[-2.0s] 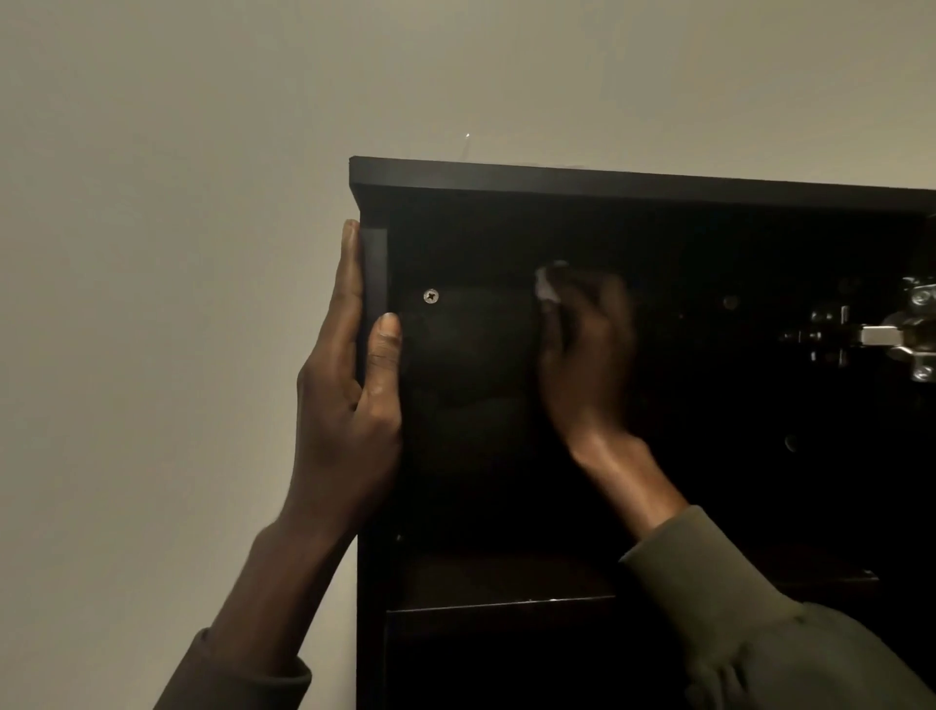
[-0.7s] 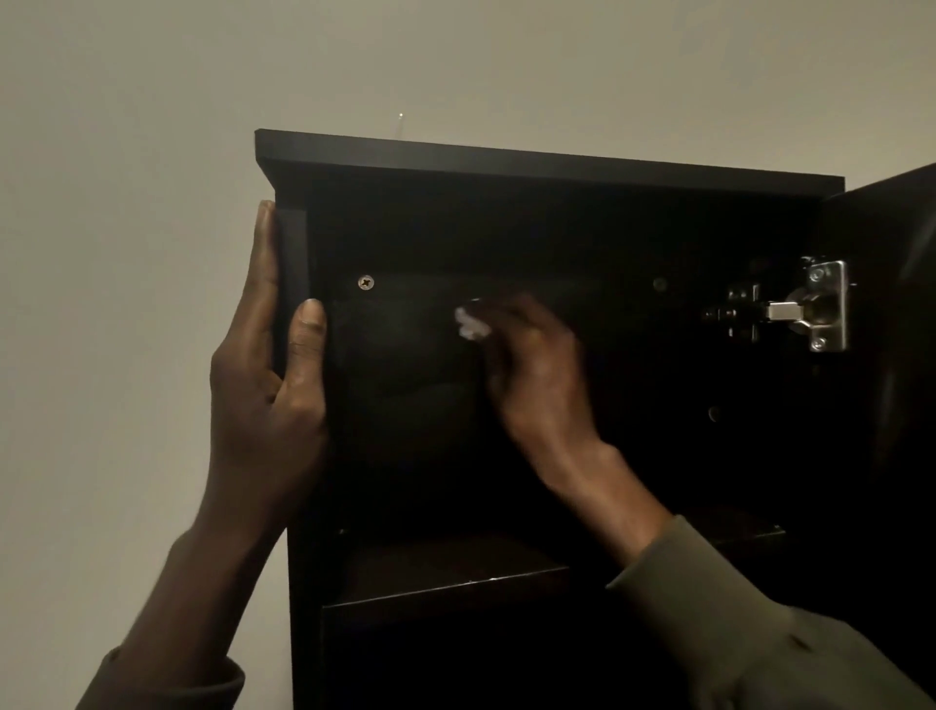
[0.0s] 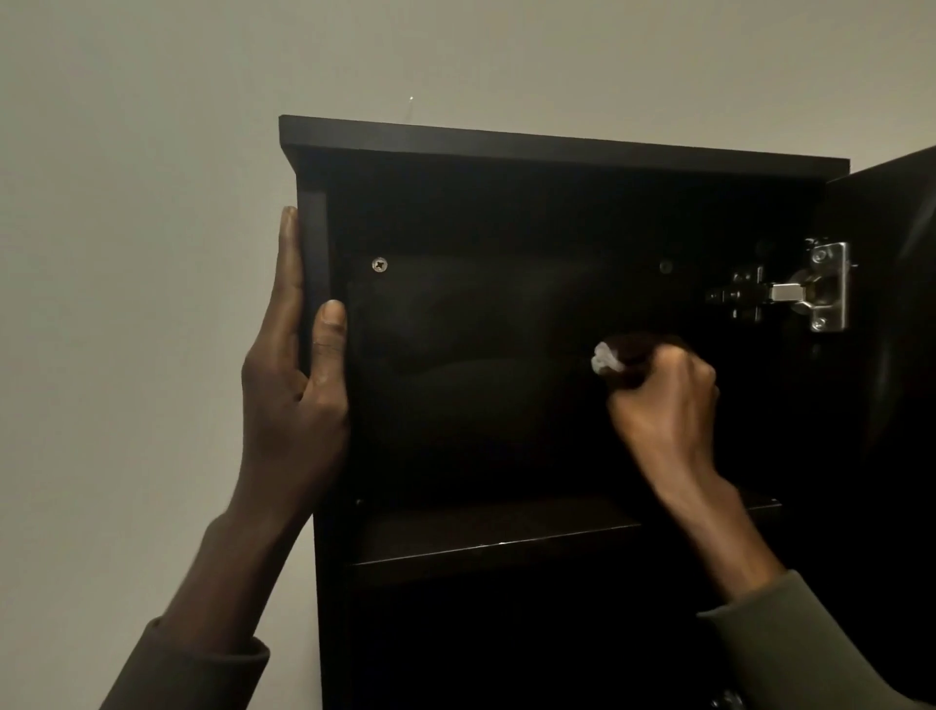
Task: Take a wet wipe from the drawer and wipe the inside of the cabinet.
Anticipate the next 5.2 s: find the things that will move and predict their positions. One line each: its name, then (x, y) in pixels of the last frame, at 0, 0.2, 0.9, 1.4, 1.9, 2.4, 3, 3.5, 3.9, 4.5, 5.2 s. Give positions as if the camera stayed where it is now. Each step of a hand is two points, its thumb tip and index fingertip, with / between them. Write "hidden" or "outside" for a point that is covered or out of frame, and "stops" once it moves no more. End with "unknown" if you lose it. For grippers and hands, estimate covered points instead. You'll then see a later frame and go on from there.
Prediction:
crumpled white wet wipe: (605, 359) (489, 360) (388, 273) (421, 350) (468, 461) (554, 360) (366, 541) (614, 278) (429, 280) (568, 340) (599, 270)
left hand: (334, 300)/(286, 219) (332, 309)/(285, 229) (335, 309)/(287, 230) (326, 309)/(281, 234) (331, 328)/(286, 253) (334, 336)/(289, 257) (332, 343)/(285, 261) (333, 339)/(288, 254) (332, 342)/(288, 254) (335, 341)/(286, 258) (334, 346)/(287, 262)
right hand: (624, 374)/(617, 350) (506, 363)/(499, 354) (414, 288)/(417, 264) (367, 481)/(364, 473) (465, 468)/(448, 451) (559, 372)/(558, 348) (368, 533)/(349, 519) (629, 289)/(622, 262) (449, 300)/(443, 280) (573, 351)/(569, 323) (605, 270)/(608, 261)

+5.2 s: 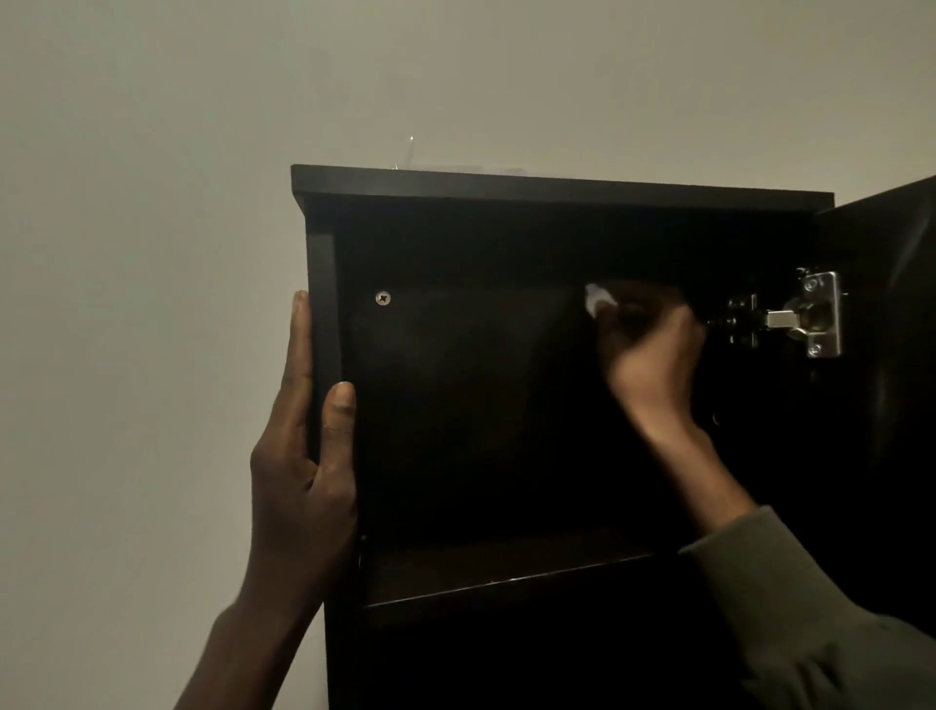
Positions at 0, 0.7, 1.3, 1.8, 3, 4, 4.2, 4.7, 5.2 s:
crumpled white wet wipe: (598, 300) (369, 373) (646, 429) (429, 505) (544, 525) (437, 701) outside outside outside
left hand: (344, 385)/(298, 304) (344, 384)/(301, 305) (345, 399)/(298, 324) (343, 401)/(297, 324) (342, 405)/(294, 335) unknown
right hand: (604, 301)/(606, 291) (383, 387)/(372, 351) (649, 440)/(648, 408) (431, 503)/(418, 484) (561, 523)/(522, 507) outside/(439, 695) outside/(640, 703) outside outside

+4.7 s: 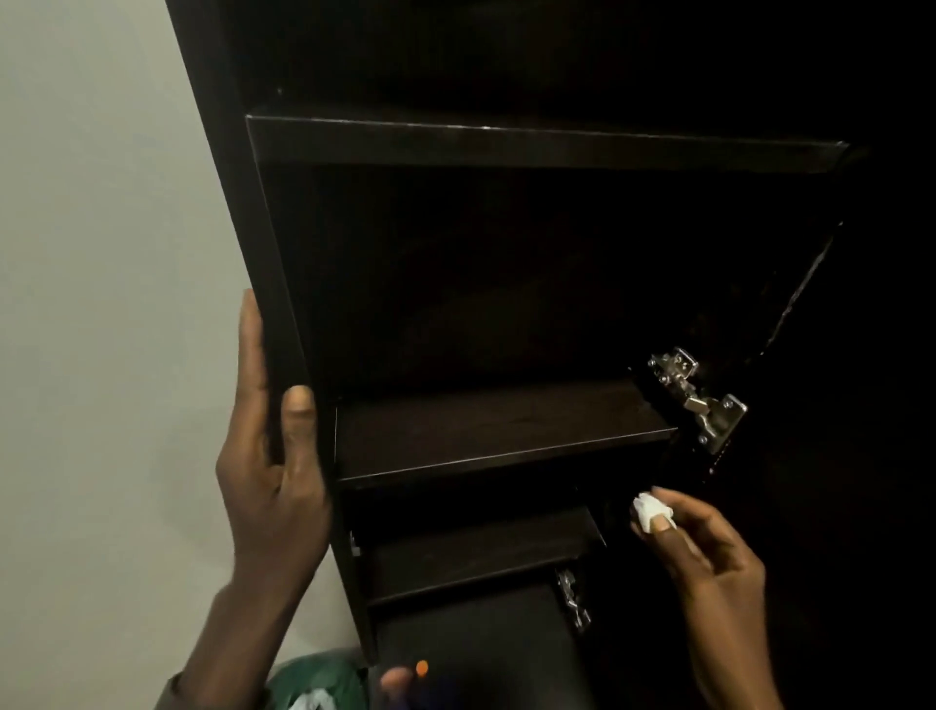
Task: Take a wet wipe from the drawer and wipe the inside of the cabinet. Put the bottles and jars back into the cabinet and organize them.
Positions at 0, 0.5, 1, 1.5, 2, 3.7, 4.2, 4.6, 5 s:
crumpled white wet wipe: (651, 512) (623, 435) (598, 600) (561, 504) (418, 636) (499, 695) (549, 704) hidden hidden
left hand: (295, 390)/(244, 317) (314, 456)/(275, 397) (327, 548)/(299, 492) (343, 568)/(314, 514) (342, 567)/(311, 516) outside outside outside/(405, 705) outside/(409, 694)
right hand: (652, 523)/(650, 494) (624, 439)/(626, 416) (600, 606)/(596, 582) (567, 524)/(566, 508) (420, 630)/(404, 625) (506, 706)/(503, 692) outside/(554, 705) unknown

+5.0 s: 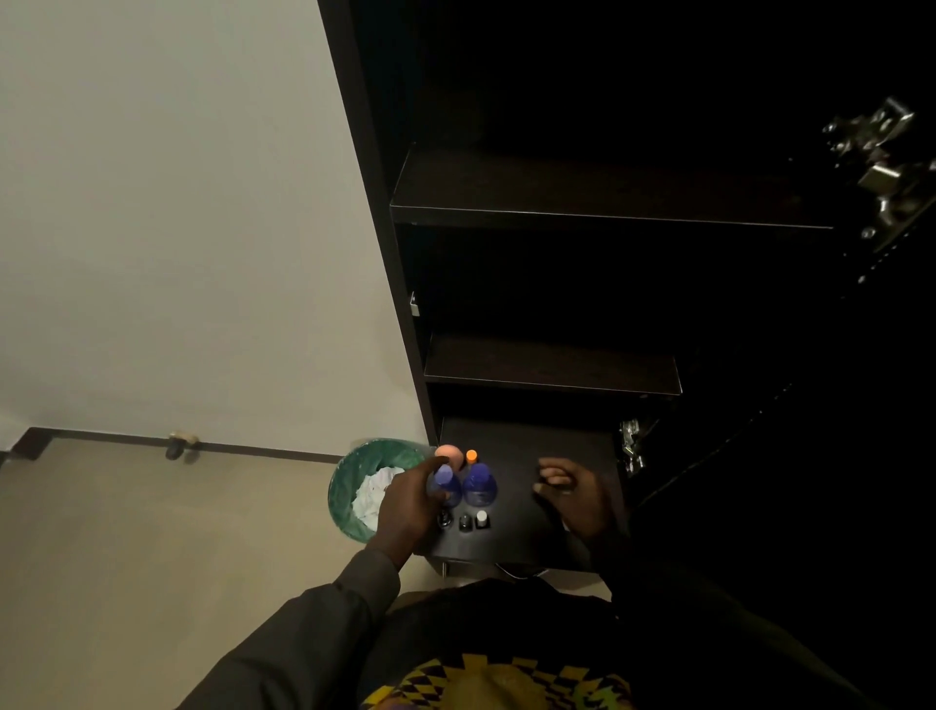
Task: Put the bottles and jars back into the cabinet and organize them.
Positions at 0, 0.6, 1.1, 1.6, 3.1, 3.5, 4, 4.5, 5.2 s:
smaller blue Nivea bottle: (446, 485) (434, 479) (453, 425) (431, 251) outside outside outside outside outside
larger blue Nivea bottle: (478, 485) (483, 473) (499, 433) (515, 264) outside outside outside outside outside
left hand: (452, 475)/(452, 460) (431, 476)/(433, 471) (448, 419)/(455, 386) (432, 174)/(443, 93) unknown
right hand: (541, 497)/(542, 470) (483, 481)/(482, 468) (505, 444)/(506, 408) (532, 230)/(538, 160) unknown

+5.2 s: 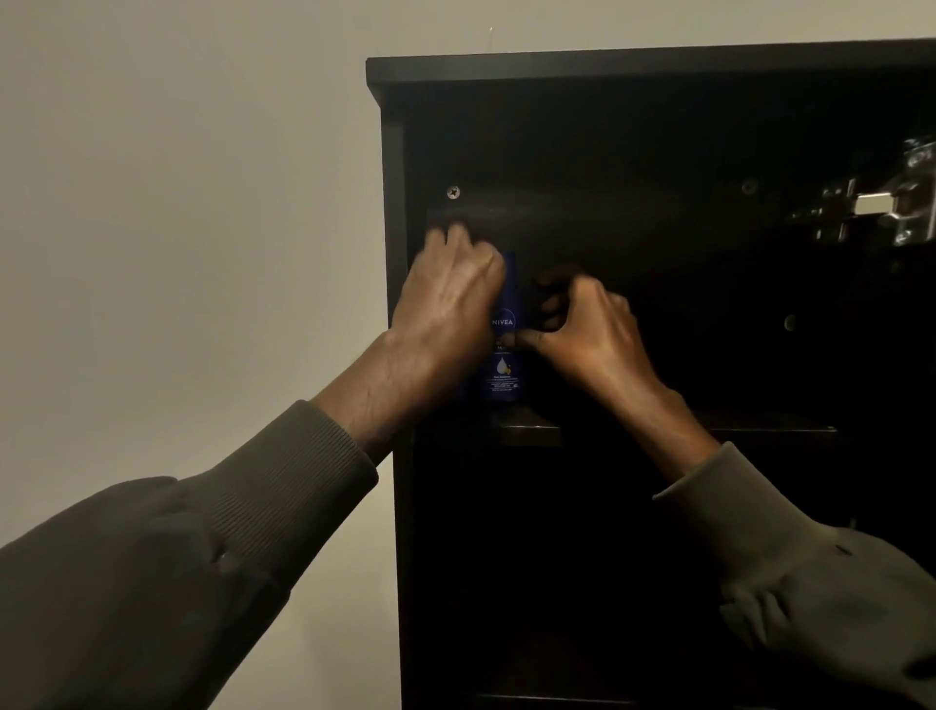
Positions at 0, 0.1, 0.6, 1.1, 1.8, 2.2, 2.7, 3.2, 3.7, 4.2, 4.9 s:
smaller blue Nivea bottle: (449, 341) (448, 336) (442, 310) stops
larger blue Nivea bottle: (505, 332) (502, 367) stops
pink squeeze tube: outside outside outside outside outside outside outside outside (495, 609) (521, 293) (524, 322)
small vial with orange cap: outside outside outside outside outside outside outside outside (544, 613) (559, 336) (544, 364)
left hand: (475, 296)/(478, 269) (485, 304)/(479, 262) (504, 454)/(498, 460) outside outside outside outside outside (497, 590)/(493, 521) (534, 252)/(515, 223) (531, 283)/(512, 252)
right hand: (502, 336)/(543, 291) (509, 330)/(553, 277) (521, 485)/(558, 407) outside outside outside outside outside (551, 589)/(534, 546) (556, 300)/(562, 295) (551, 345)/(554, 322)

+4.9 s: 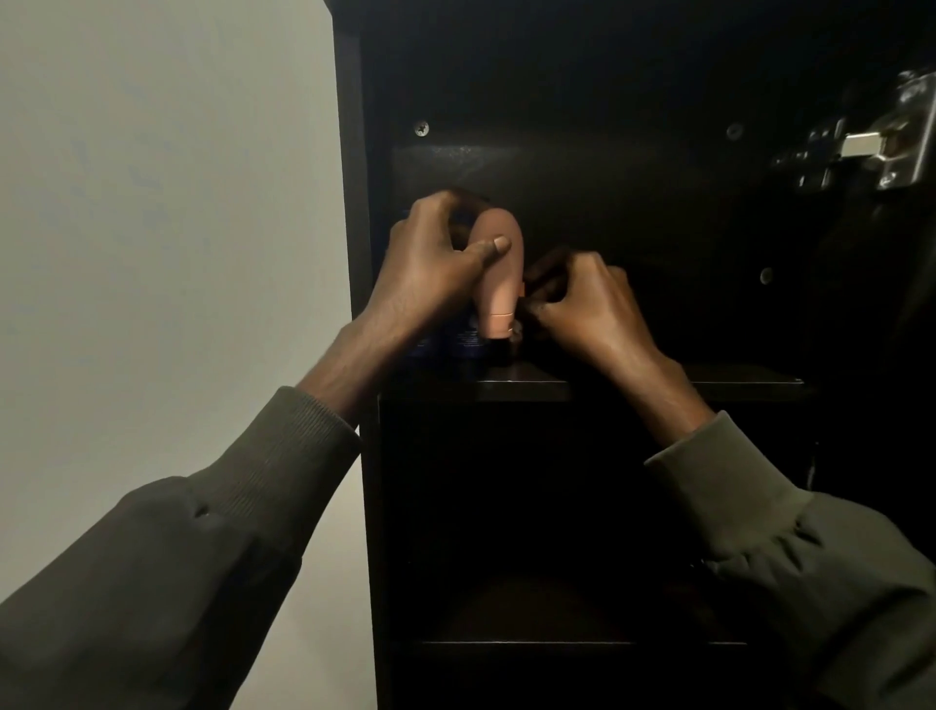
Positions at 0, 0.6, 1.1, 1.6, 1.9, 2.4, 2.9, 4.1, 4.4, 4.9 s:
pink squeeze tube: (497, 271) (539, 262) (549, 302) (555, 302) (555, 301) (554, 302) (551, 333) hidden hidden hidden
left hand: (504, 228)/(484, 195) (544, 222)/(535, 197) (537, 241)/(537, 234) (543, 272)/(538, 256) (540, 280)/(535, 263) (531, 293)/(527, 287) (520, 491)/(528, 492) outside outside outside
right hand: (525, 298)/(529, 274) (535, 268)/(554, 215) (546, 303)/(562, 263) (549, 306)/(576, 265) (553, 307)/(580, 263) (570, 291)/(614, 238) (529, 502)/(556, 443) outside outside outside

